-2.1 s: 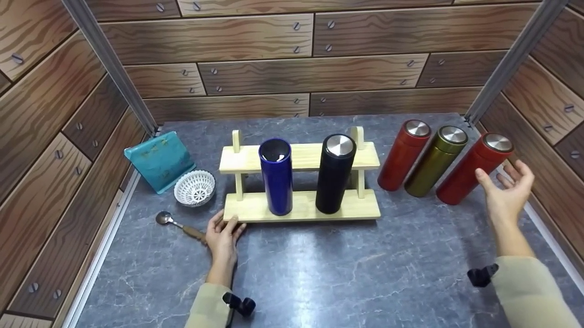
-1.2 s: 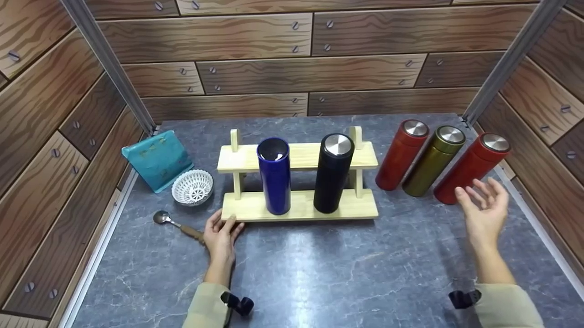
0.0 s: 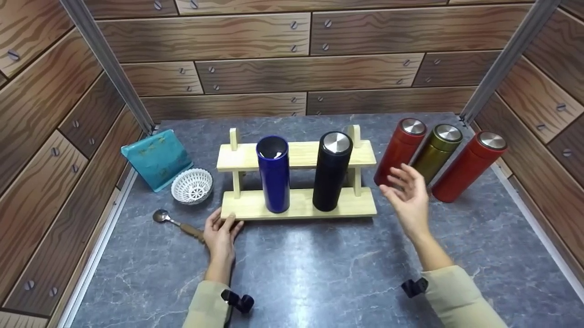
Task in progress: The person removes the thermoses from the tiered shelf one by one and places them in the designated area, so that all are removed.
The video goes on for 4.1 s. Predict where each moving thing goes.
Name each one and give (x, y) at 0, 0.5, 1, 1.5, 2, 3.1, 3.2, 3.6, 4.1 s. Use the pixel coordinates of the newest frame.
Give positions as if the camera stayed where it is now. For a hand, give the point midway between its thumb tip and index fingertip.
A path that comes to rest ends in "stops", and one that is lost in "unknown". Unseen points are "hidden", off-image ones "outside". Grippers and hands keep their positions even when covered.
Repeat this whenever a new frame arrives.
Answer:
black thermos with silver lid: (331, 171) (331, 171) (331, 171) (331, 171) (332, 172) (363, 177) (367, 177) (377, 182) (394, 181)
right hand: (398, 180) (371, 174) (354, 168) (340, 167) (343, 168) (376, 174) (380, 174) (391, 177) (407, 177)

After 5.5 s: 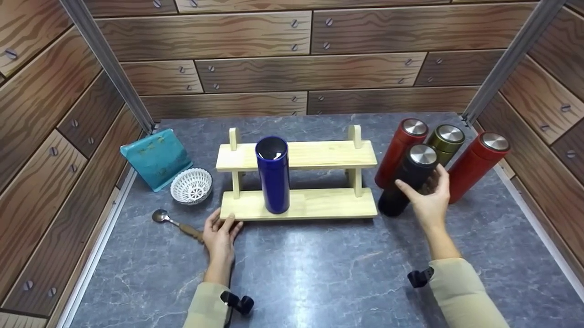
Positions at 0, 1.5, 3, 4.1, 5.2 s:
right hand: (419, 176) (428, 183) (414, 201) (358, 185) (314, 166)

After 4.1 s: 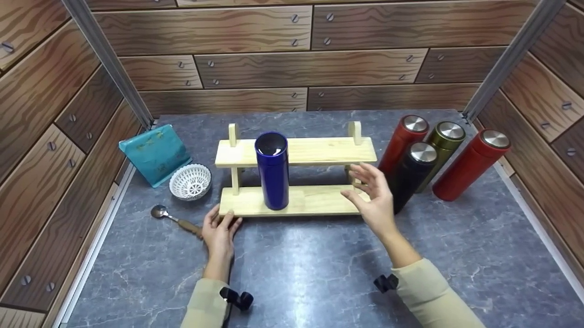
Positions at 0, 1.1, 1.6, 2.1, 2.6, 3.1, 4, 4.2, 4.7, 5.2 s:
blue thermos: (273, 171) (273, 171) (273, 171) (273, 171) (276, 173) (282, 177) (303, 180) (308, 181) (322, 181) (334, 183)
right hand: (358, 182) (313, 162) (294, 161) (283, 163) (286, 163) (293, 166) (313, 168) (319, 169) (334, 170) (349, 174)

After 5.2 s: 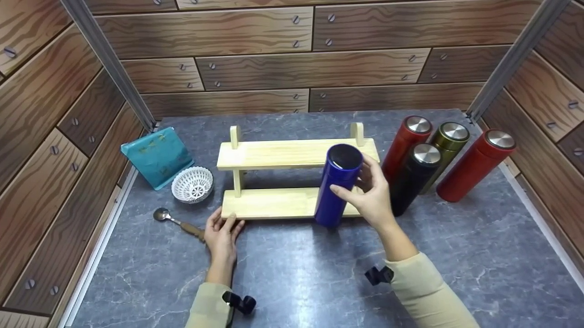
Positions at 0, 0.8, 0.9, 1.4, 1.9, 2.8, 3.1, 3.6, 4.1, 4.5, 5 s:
blue thermos: (337, 185) (360, 193) (363, 194) (386, 199) (411, 203) (451, 203) (454, 197) (452, 188) stops
right hand: (351, 176) (376, 183) (379, 185) (404, 190) (430, 195) (471, 196) (475, 190) (472, 179) (469, 177) (468, 178) (469, 182)

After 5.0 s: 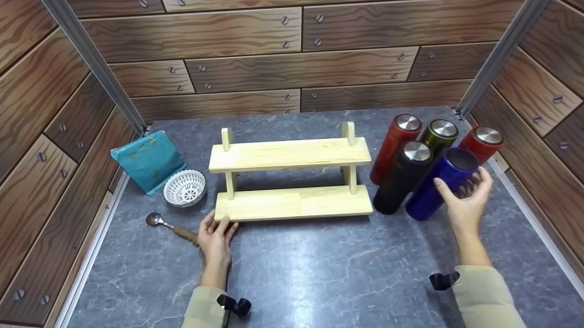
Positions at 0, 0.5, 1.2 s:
right hand: (459, 178) (462, 189) (477, 195)

